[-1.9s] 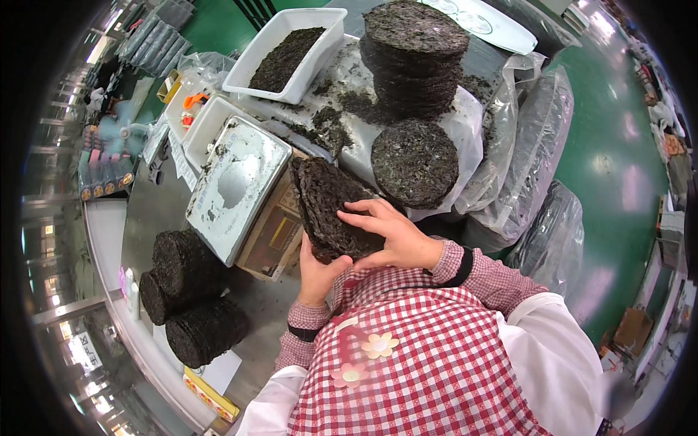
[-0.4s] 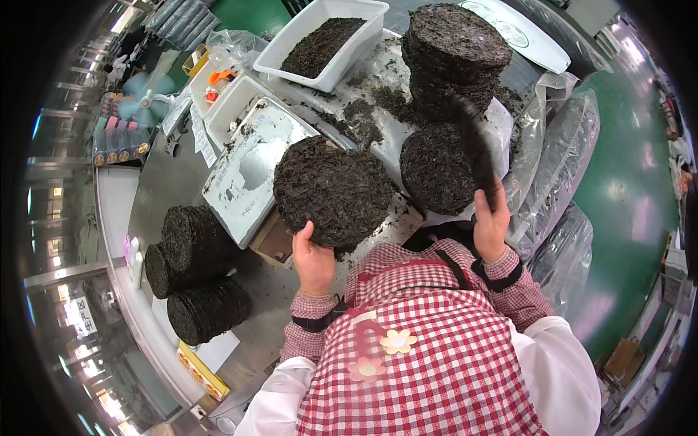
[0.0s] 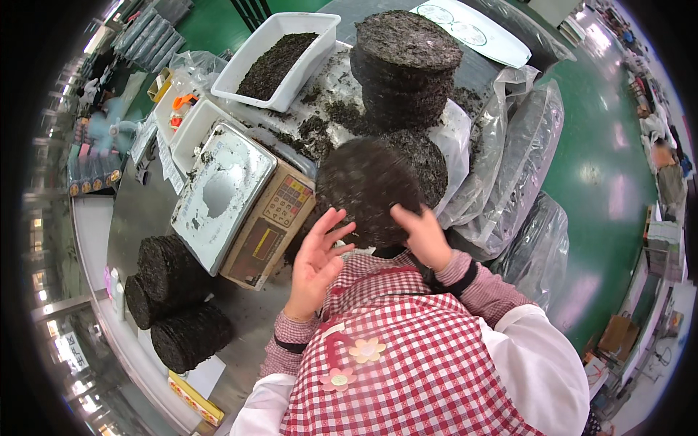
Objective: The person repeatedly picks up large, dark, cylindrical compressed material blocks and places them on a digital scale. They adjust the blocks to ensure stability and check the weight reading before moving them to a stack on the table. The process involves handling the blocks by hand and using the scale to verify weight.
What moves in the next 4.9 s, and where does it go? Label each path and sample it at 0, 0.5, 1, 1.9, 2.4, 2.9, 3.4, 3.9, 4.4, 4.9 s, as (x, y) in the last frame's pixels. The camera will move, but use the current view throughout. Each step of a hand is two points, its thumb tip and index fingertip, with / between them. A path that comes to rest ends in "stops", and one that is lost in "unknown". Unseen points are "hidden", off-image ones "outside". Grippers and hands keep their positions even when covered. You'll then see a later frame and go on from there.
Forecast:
stack of dark round seaweed cakes: (368, 191) (398, 176) (400, 177) (400, 177) (400, 177) (400, 177) hidden hidden hidden hidden
stack of dark round seaweed cakes: (406, 52) (406, 52) (399, 45) (293, 208) (302, 212) (305, 218) (300, 212) (299, 224) (305, 223) (284, 224)
dark round seaweed cake: hidden hidden hidden hidden hidden (321, 213) (396, 177) (409, 175) hidden hidden
dark round seaweed cake: hidden hidden hidden hidden hidden hidden hidden hidden (308, 229) (403, 163)
left hand: (338, 253)/(331, 210) (332, 253)/(331, 226) (340, 251)/(338, 226) (307, 259)/(282, 227) (304, 254)/(292, 230) (315, 263)/(296, 235) (271, 265)/(275, 236) (300, 268)/(279, 240) (299, 291)/(293, 232) (249, 283)/(265, 245)
right hand: (395, 209)/(391, 198) (416, 187)/(414, 135) (427, 52)/(448, 50) (330, 273)/(320, 214) (335, 271)/(331, 224) (353, 261)/(338, 228) (403, 224)/(398, 198) (382, 225)/(396, 188) (318, 297)/(321, 227) (406, 216)/(418, 180)

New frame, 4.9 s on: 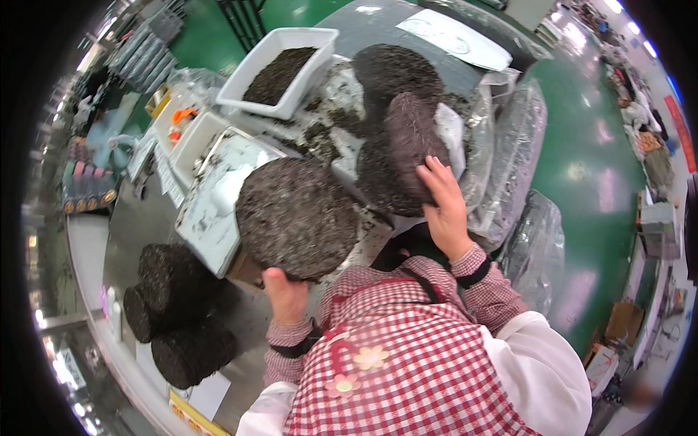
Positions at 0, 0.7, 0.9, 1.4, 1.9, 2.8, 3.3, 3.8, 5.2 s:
stack of dark round seaweed cakes: (297, 218) (316, 213) (311, 213) (321, 206) (303, 213) (308, 208) (325, 209) (321, 208) (314, 179)
dark round seaweed cake: (414, 147) (410, 162) (410, 162) hidden hidden hidden hidden hidden hidden
left hand: (264, 274)/(278, 239) (313, 264)/(298, 229) (319, 254)/(293, 235) (302, 270)/(306, 221) (283, 248)/(288, 234) (292, 248)/(284, 230) (275, 269)/(307, 224) (285, 247)/(301, 223) (284, 230)/(273, 203)
right hand: (417, 200)/(426, 165) (350, 266)/(338, 213) (375, 217)/(388, 175) (336, 277)/(337, 216) (458, 174)/(455, 157) (439, 165)/(455, 149) (341, 278)/(334, 221) (386, 203)/(412, 159) (463, 135)/(478, 117)

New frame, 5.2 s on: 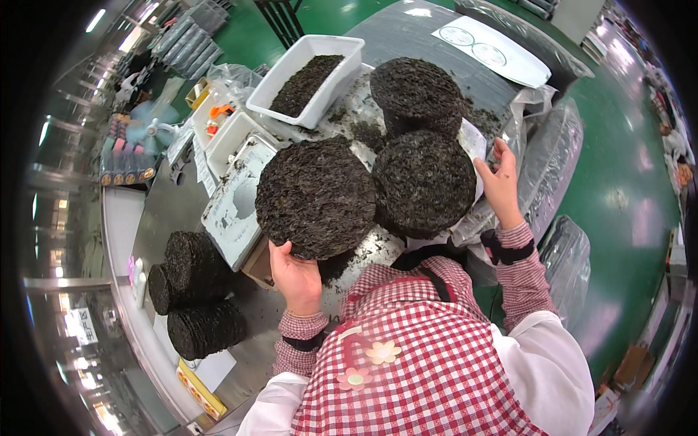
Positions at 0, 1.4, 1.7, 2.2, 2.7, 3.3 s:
stack of dark round seaweed cakes: (316, 198) (418, 180) (418, 180) (418, 180) hidden hidden
stack of dark round seaweed cakes: (417, 95) (341, 76) (303, 162) (306, 214) (292, 219) (302, 222)
dark round seaweed cake: hidden hidden hidden (311, 225) (406, 176) (423, 184)
left hand: (285, 242)/(279, 217) (377, 185)/(331, 144) (300, 234)/(302, 180) (309, 270)/(296, 231) (243, 271)/(268, 237) (270, 271)/(283, 241)
right hand: (478, 160)/(497, 141) (386, 119)/(405, 39) (325, 240)/(315, 201) (315, 285)/(326, 233) (407, 225)/(400, 192) (384, 224)/(393, 194)

